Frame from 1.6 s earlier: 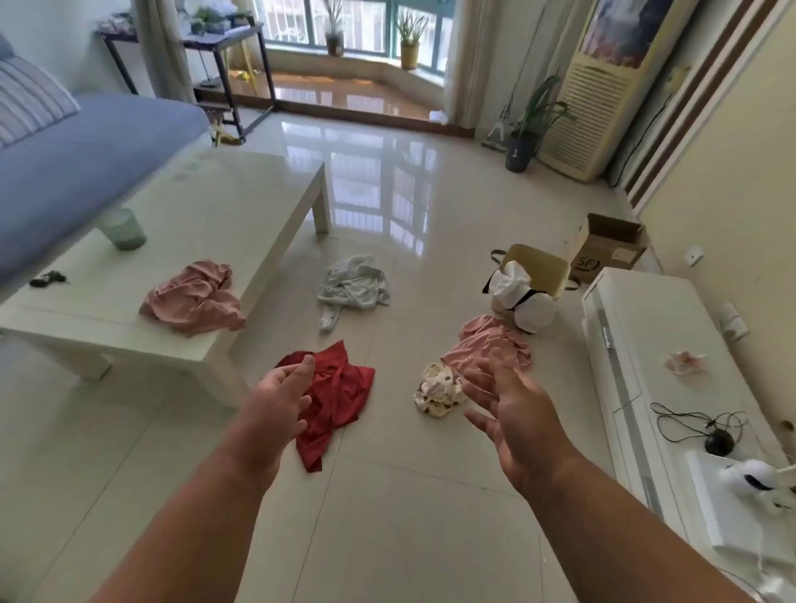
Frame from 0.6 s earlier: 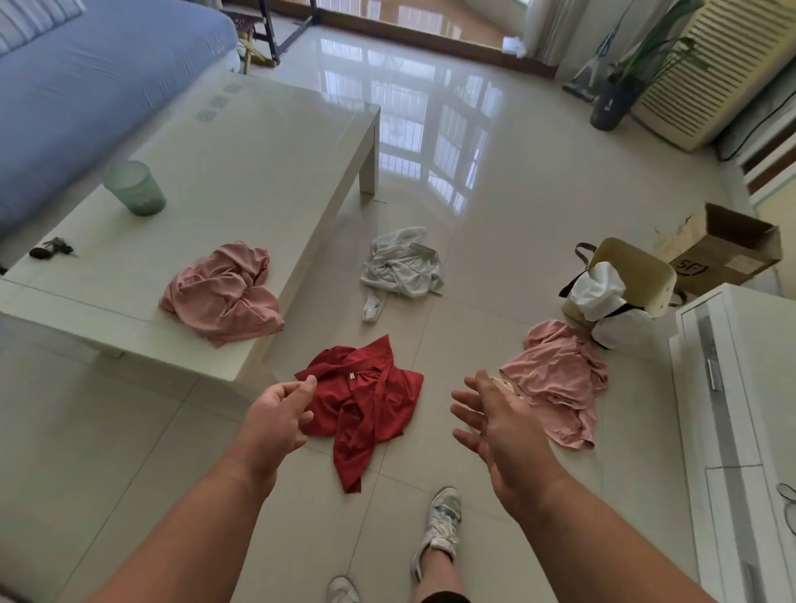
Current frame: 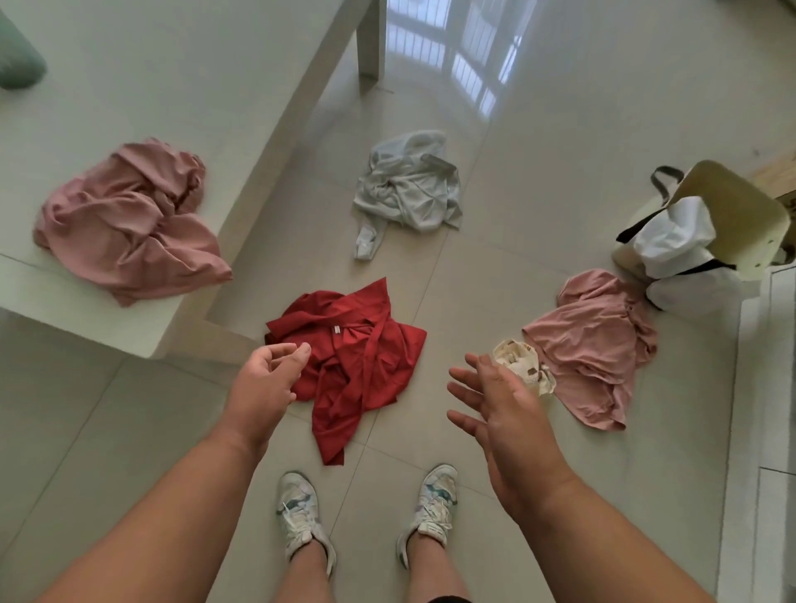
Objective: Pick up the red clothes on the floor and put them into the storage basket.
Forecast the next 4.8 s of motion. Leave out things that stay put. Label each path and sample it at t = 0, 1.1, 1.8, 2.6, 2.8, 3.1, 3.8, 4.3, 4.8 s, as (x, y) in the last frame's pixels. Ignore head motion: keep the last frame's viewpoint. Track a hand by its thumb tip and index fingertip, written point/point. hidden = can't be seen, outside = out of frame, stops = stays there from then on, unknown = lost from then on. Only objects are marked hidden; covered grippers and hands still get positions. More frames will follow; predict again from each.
red shirt: (351, 357) (349, 369) (505, 327) outside outside outside outside (742, 254) (742, 254)
white garment with black trim: (682, 251) (682, 251) (682, 251) (682, 251) (682, 251) (682, 251) (682, 251) (700, 241) (676, 251)
left hand: (311, 349)/(303, 350) (352, 374)/(348, 371) (546, 415)/(536, 386) unknown
right hand: (475, 350)/(460, 360) (433, 340)/(423, 343) (586, 273)/(490, 301) unknown

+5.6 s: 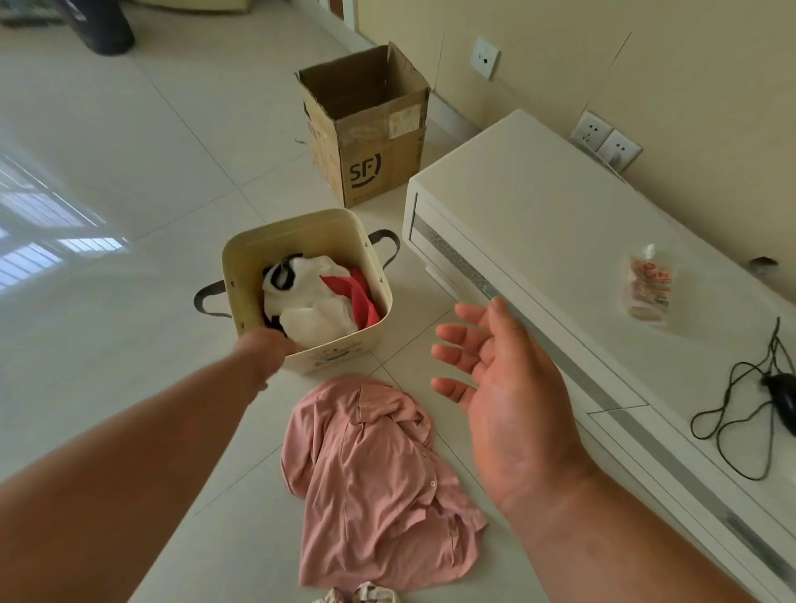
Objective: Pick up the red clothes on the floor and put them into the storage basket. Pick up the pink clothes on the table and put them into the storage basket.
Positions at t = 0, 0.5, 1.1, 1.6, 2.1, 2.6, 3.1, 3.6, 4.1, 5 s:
left hand: (299, 349)/(292, 346) (270, 233)/(282, 236) unknown
right hand: (496, 307)/(457, 310) (641, 149)/(517, 189) unknown

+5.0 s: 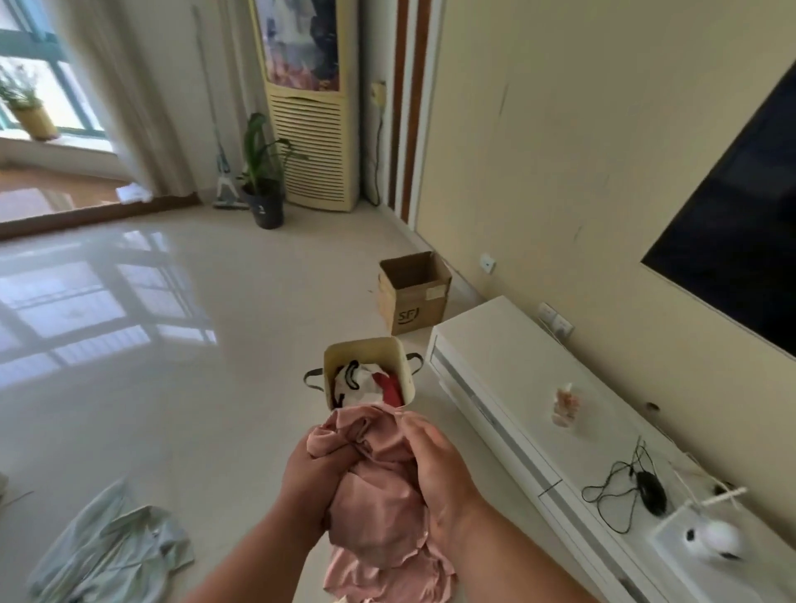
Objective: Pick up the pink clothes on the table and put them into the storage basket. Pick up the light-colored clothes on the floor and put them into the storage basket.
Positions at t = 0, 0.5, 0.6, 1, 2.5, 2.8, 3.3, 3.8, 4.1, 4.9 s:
pink garment: (373, 479) (375, 354) (379, 365) (384, 401) stops
pink buttoned shirt: (392, 579) (392, 579) (392, 579) (392, 579) (392, 579) (374, 481) (365, 489) (363, 494) (361, 499) hidden
cream patterned garment: outside outside outside outside outside (394, 546) (400, 542) (405, 498) (410, 420) (379, 313)
left hand: (361, 454)/(357, 434) (377, 326)/(367, 316) (373, 328)/(364, 318) (370, 360)/(364, 354) (391, 589)/(386, 559) (409, 534)/(395, 500) (405, 537)/(401, 518) (413, 481)/(410, 451) (407, 396)/(406, 365) (392, 260)/(373, 245)
right hand: (401, 416)/(386, 421) (419, 399)/(427, 397) (422, 398)/(430, 397) (429, 400)/(434, 402) (428, 542)/(425, 543) (428, 541)/(425, 542) (426, 523)/(423, 525) (418, 448)/(411, 452) (414, 362)/(396, 367) (434, 236)/(425, 251)

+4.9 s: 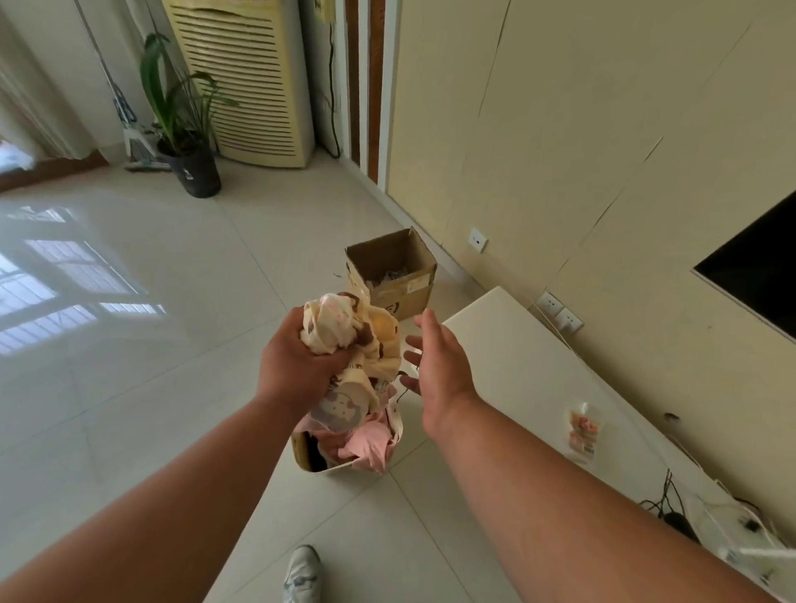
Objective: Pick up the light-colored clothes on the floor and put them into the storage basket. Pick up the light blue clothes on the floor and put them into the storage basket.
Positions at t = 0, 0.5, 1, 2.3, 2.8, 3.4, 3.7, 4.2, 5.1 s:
cream patterned garment: (348, 354) (357, 396) (362, 417) stops
light blue shirt: outside outside outside outside outside outside outside (147, 480) (347, 371)
left hand: (360, 345)/(326, 315) (357, 383)/(331, 355) (344, 381)/(326, 368) outside outside outside outside (104, 503)/(89, 522) (331, 360)/(324, 353)
right hand: (431, 308)/(414, 317) (412, 352)/(398, 357) (397, 358)/(386, 363) outside outside (126, 590)/(135, 592) (92, 585)/(97, 594) (182, 444)/(180, 452) (430, 358)/(419, 362)

